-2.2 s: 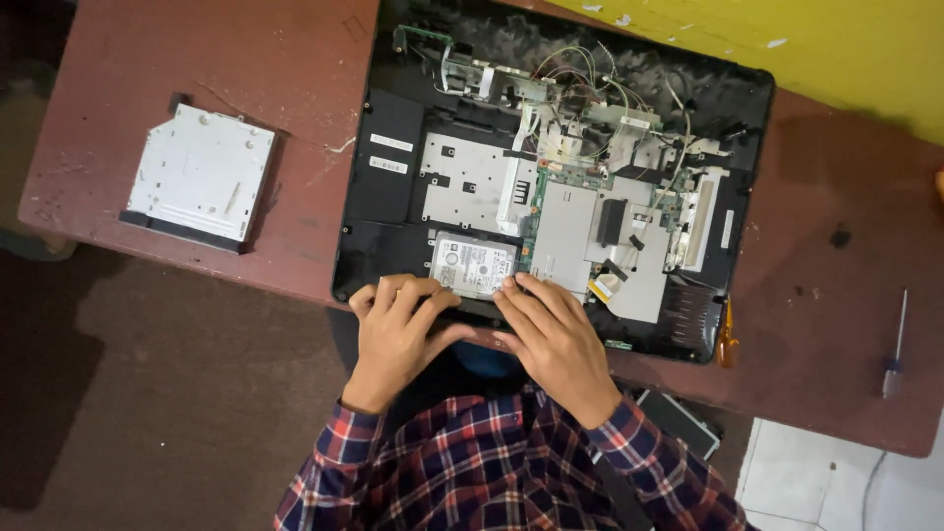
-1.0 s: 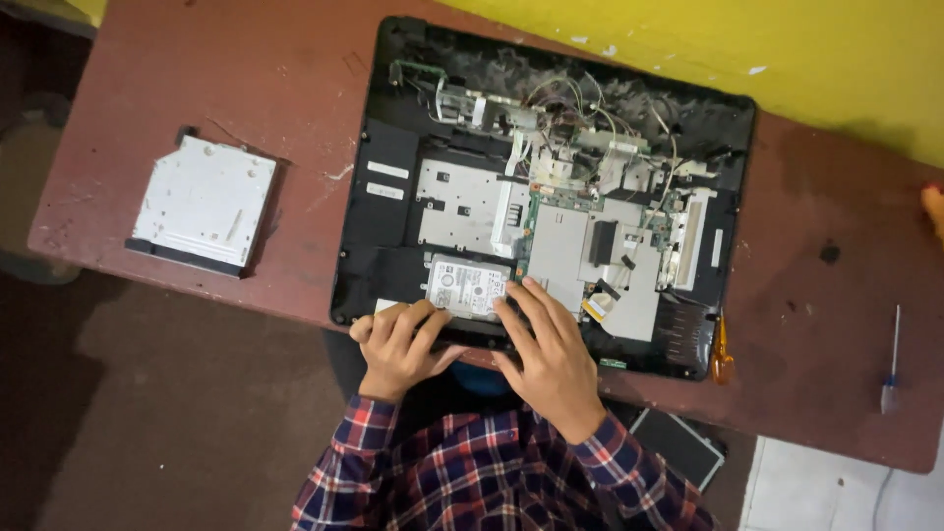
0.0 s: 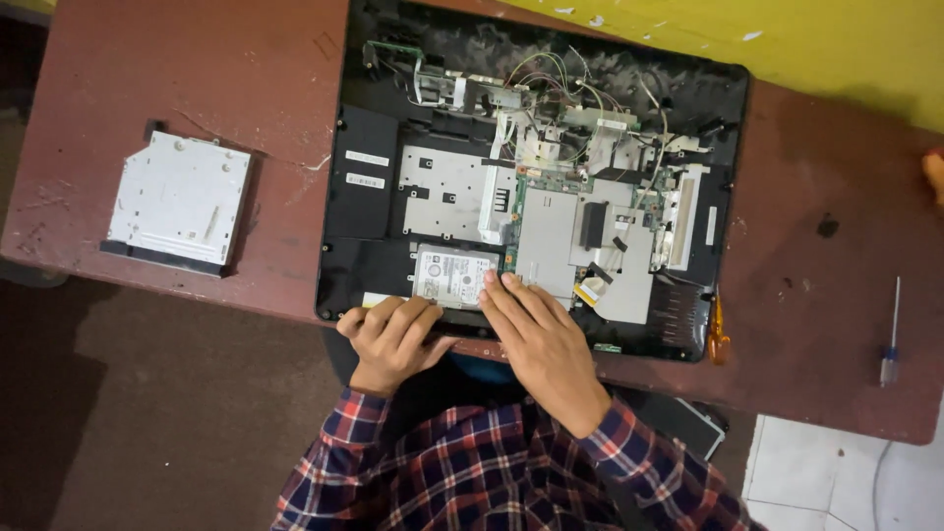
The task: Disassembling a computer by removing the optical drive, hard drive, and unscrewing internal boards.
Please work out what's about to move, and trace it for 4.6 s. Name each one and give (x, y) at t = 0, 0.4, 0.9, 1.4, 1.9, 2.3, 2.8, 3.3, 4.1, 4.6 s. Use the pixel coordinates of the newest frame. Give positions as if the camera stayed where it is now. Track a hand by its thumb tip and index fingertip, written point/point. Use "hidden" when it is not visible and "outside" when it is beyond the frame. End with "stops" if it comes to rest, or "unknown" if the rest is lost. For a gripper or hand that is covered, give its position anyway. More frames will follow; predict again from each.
right hand: (495, 329)/(480, 293) (497, 339)/(493, 288) (501, 311)/(501, 264) (497, 309)/(491, 265) (492, 310)/(500, 284) (497, 302)/(503, 267) (501, 312)/(505, 267) (493, 307)/(501, 265) (505, 256)/(501, 255) (491, 258)/(505, 251)

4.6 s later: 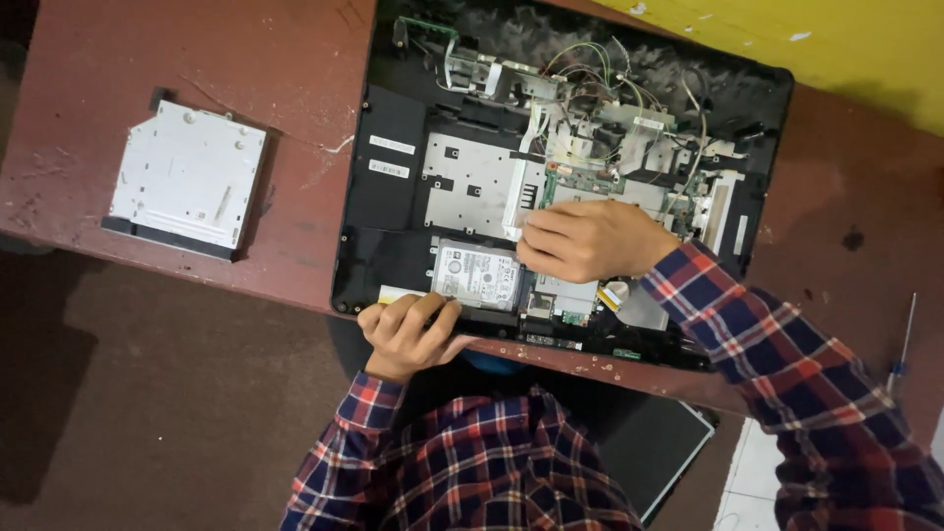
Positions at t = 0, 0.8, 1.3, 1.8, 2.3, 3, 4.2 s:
left hand: (469, 338)/(456, 304) (465, 317)/(476, 316) stops
right hand: (517, 251)/(531, 244) (512, 256)/(525, 262) (501, 293)/(519, 285) (501, 298)/(531, 284) (509, 315)/(522, 300) (511, 292)/(528, 287) (521, 244)/(544, 247)

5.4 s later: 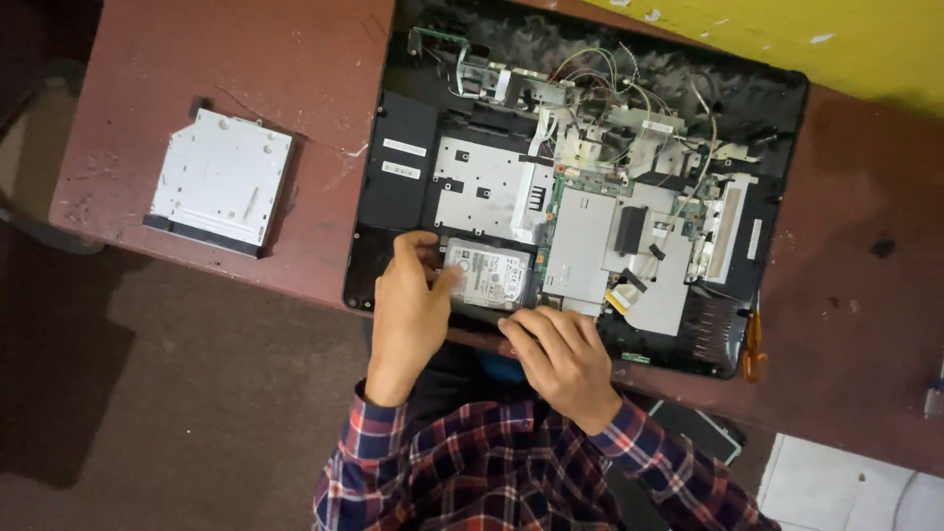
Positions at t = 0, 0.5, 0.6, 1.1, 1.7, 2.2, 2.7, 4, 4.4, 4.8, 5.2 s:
silver hard drive: (487, 274) (483, 276) (484, 277) (482, 279) (482, 279) (471, 276) (466, 271) (224, 176) stops
left hand: (460, 275)/(433, 242) (434, 258)/(430, 251) (432, 258)/(428, 254) (442, 257)/(437, 252) (430, 260)/(425, 269) (433, 262)/(416, 264) (432, 270)/(410, 261) (196, 201)/(160, 196) (306, 266)/(299, 214) (332, 320)/(325, 205) (332, 324)/(326, 205)
right hand: (513, 332)/(501, 321) (513, 326)/(503, 320) (513, 326)/(503, 320) (512, 328)/(505, 326) (516, 325)/(509, 325) (514, 323)/(509, 326) (512, 325)/(506, 323) (504, 332)/(504, 322) (504, 328)/(493, 312) (501, 330)/(499, 309) (581, 346)/(596, 326)

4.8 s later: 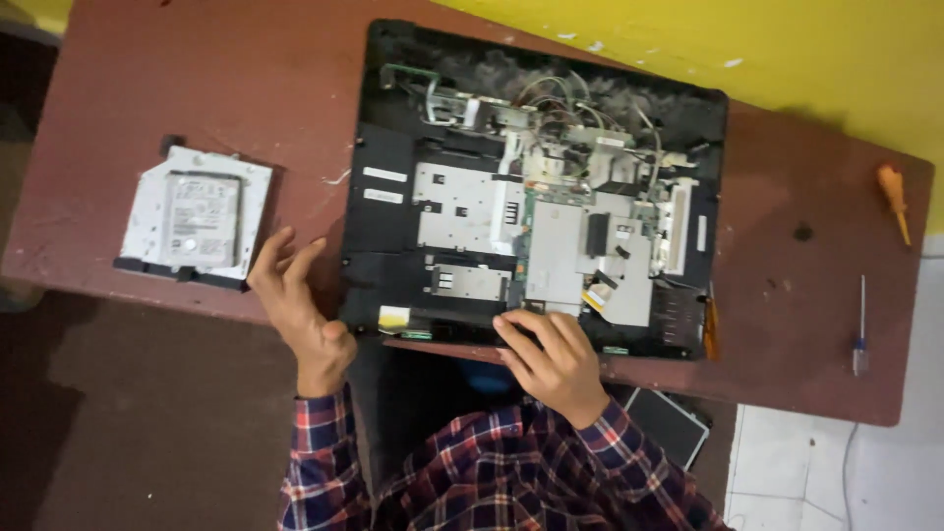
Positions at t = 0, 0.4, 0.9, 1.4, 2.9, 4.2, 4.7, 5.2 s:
display cable with yellow-tipped connector: (597, 295) (597, 295) (597, 295) (597, 295) (597, 295) (632, 299) (712, 192) (746, 171)
left hand: (340, 346)/(317, 235) (340, 350)/(319, 235) (351, 345)/(334, 242) (356, 313)/(342, 242) (355, 314)/(334, 247) (369, 278)/(350, 247) (365, 279)/(347, 246) (362, 274)/(342, 240)
right hand: (498, 340)/(495, 320) (573, 347)/(584, 327) (626, 382)/(662, 334) (641, 365)/(660, 327) (645, 364)/(665, 326) (631, 280)/(637, 267) (726, 160)/(728, 149) (749, 174)/(754, 140)

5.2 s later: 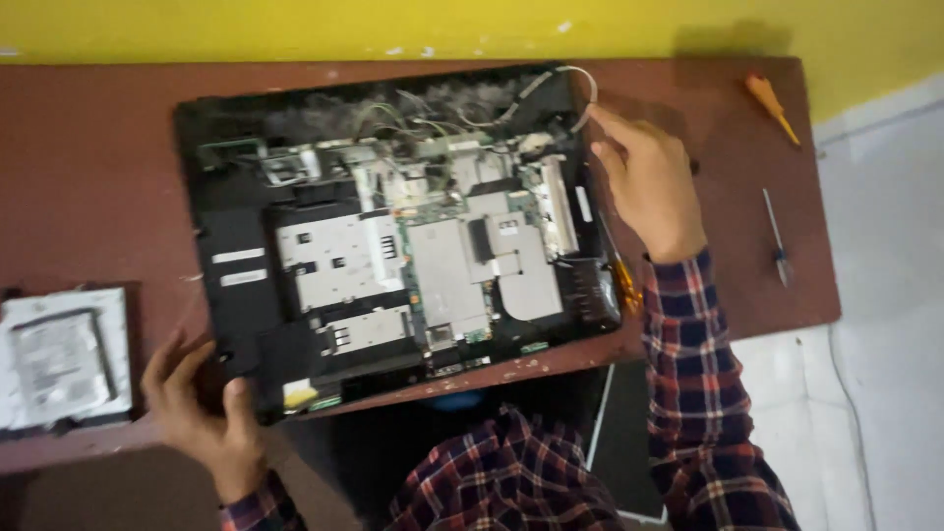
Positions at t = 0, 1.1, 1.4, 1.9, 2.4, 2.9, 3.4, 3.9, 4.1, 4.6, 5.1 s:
display cable with yellow-tipped connector: (597, 140) (572, 121) stops
long screwdriver with translucent amber handle: (622, 273) (652, 261) (681, 253) (597, 198) (518, 141) (502, 159) (498, 151) (499, 172) (496, 164) (485, 177) (487, 180)
left hand: (232, 380)/(208, 347) (242, 360)/(212, 321) (235, 366)/(205, 322) (238, 371)/(204, 326) stops
right hand: (600, 142)/(595, 107) (652, 282)/(661, 266) (690, 270)/(737, 257) (634, 197)/(667, 160) (534, 145)/(554, 93) (515, 173)/(539, 104) (522, 170)/(524, 115) (494, 189)/(525, 147) (505, 181)/(518, 130) (497, 200)/(505, 159) (508, 207)/(499, 195)

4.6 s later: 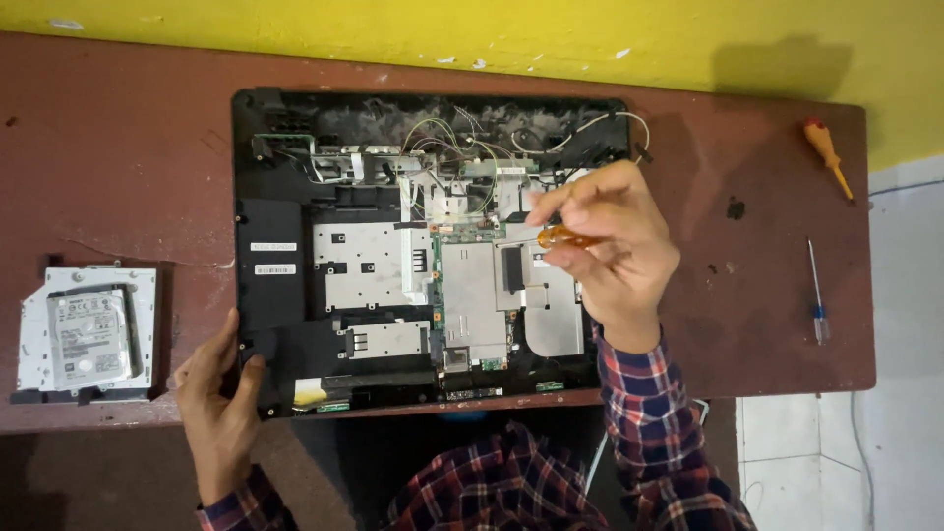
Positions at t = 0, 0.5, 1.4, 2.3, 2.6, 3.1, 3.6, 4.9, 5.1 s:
long screwdriver with translucent amber handle: (549, 237) (550, 245) (566, 228) (570, 219) (576, 235) (553, 214) (577, 205) (559, 224) (557, 220)
right hand: (552, 253)/(569, 216) (564, 264)/(559, 256) (579, 235)/(564, 212) (592, 212)/(543, 215) (554, 245)/(571, 222) (561, 221)/(520, 207) (584, 217)/(557, 202) (570, 232)/(549, 217) (575, 222)/(528, 223)

